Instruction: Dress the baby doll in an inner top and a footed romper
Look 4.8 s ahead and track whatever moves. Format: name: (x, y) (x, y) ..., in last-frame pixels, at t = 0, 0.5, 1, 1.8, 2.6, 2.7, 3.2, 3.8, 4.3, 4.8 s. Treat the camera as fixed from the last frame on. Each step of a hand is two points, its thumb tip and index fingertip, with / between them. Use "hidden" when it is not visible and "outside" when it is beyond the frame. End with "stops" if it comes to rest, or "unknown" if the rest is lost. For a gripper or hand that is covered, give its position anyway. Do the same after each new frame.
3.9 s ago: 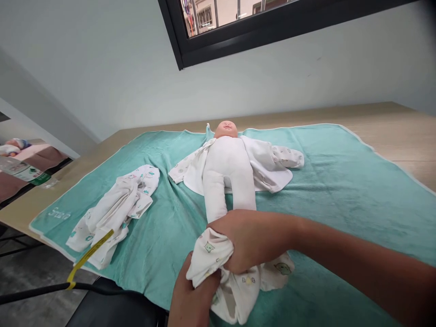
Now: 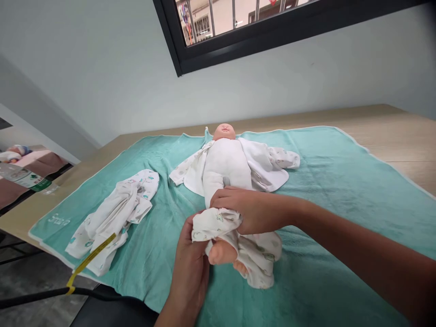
white printed baby romper pants: (238, 243) (239, 236) (239, 232) (238, 230) (241, 242) (241, 240) (234, 223) (235, 219) (233, 206) (234, 199)
left hand: (214, 226)/(208, 215) (212, 218)/(209, 208) (210, 212)/(206, 198) (201, 197)/(211, 194) (210, 215)/(204, 219) (209, 204)/(204, 209) (211, 177)/(208, 179) (215, 174)/(217, 174) (212, 157)/(211, 159) (213, 153)/(212, 156)
right hand: (234, 231)/(219, 225) (229, 216)/(224, 216) (232, 228)/(207, 197) (224, 187)/(222, 197) (241, 226)/(245, 218) (241, 221)/(247, 214) (245, 177)/(242, 181) (244, 171)/(243, 169) (238, 149)/(243, 153) (238, 149)/(237, 152)

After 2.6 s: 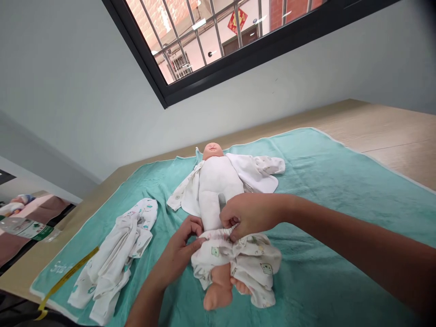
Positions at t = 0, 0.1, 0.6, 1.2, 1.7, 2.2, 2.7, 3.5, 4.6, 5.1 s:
white printed baby romper pants: (236, 259) (236, 256) (231, 239) (231, 235) (229, 221) (229, 214) (229, 213) (227, 214) (235, 209) (231, 212)
baby doll: (219, 183) (219, 183) (219, 183) (219, 183) (219, 183) (219, 183) (219, 183) (219, 183) (222, 170) (221, 170)
left hand: (204, 236)/(200, 241) (202, 225)/(199, 231) (203, 196)/(201, 199) (206, 193)/(209, 192) (203, 177)/(202, 179) (202, 173)/(203, 176) (203, 170)/(203, 173) (202, 196)/(206, 193) (211, 182)/(211, 176) (207, 183)/(208, 181)
right hand: (234, 242)/(237, 233) (233, 237)/(238, 228) (233, 192)/(231, 196) (232, 186)/(231, 183) (225, 165)/(230, 168) (224, 166)/(225, 168) (221, 161)/(226, 163) (237, 177)/(238, 176) (237, 167)/(241, 166) (242, 178)/(239, 179)

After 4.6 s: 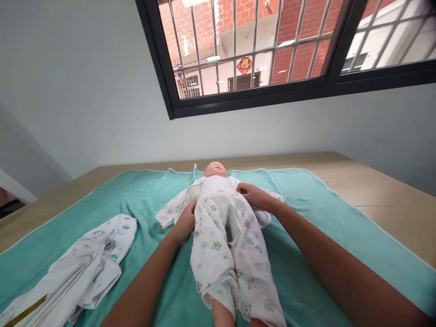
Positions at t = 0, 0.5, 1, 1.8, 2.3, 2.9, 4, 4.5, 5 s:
white printed baby romper pants: (230, 250) (226, 252) (230, 245) (222, 250) (218, 246) (219, 253) (219, 245) (220, 251) (219, 249)
left hand: (208, 211)/(209, 203) (203, 211)/(204, 208) (205, 208)/(208, 201) (202, 210)/(195, 209) (191, 201)/(195, 200) (199, 196)/(194, 199) (199, 181)/(200, 179) (209, 191)/(210, 193) (207, 178)/(207, 184)
right hand: (237, 198)/(241, 197) (243, 212)/(238, 212) (241, 203)/(237, 204) (230, 194)/(227, 200) (233, 192)/(233, 190) (227, 192)/(232, 193) (227, 180)/(225, 182) (222, 192)/(220, 192) (220, 184)/(224, 189)

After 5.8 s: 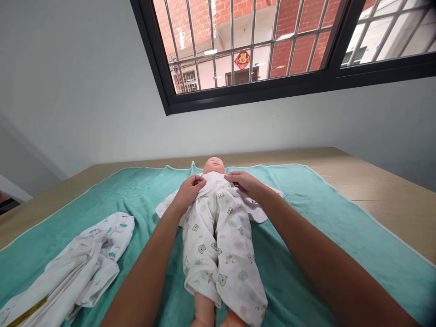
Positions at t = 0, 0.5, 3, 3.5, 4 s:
white printed baby romper pants: (218, 243) (220, 241) hidden (220, 234) (220, 229)

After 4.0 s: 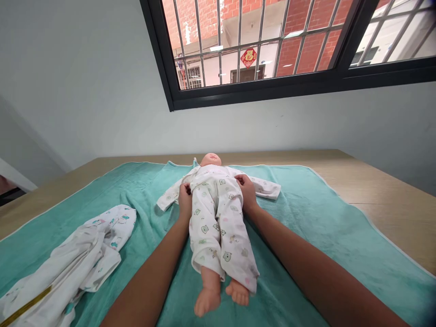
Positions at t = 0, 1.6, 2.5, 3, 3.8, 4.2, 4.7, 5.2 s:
white printed baby romper pants: (219, 225) (221, 237) (223, 229) (215, 238) (221, 242) (221, 242) (217, 240) (216, 235)
right hand: (236, 180)/(234, 180) (218, 181)/(214, 185) (231, 179)/(227, 179) (230, 179)/(226, 178) (224, 179)/(219, 175) (224, 178)/(220, 175) (229, 178)/(225, 176) (218, 175)/(219, 174)

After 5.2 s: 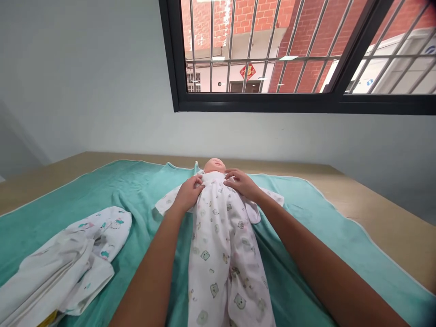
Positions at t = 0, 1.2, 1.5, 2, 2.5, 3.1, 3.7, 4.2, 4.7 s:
white printed baby romper pants: (223, 245) (221, 243) (220, 249) (220, 245) (225, 234) (226, 238) (222, 243) (214, 241) (216, 246)
left hand: (203, 186)/(202, 187) (193, 195)/(199, 192) (193, 193)/(197, 192) (196, 189)/(201, 189) outside (238, 321)/(251, 307) outside/(215, 305) unknown
right hand: (225, 182)/(226, 181) (232, 186)/(231, 184) (231, 181)/(235, 183) (231, 178)/(234, 180) (232, 179)/(235, 181) (232, 179)/(233, 181) (231, 179)/(233, 181) (232, 179)/(233, 181) (234, 177)/(232, 177)

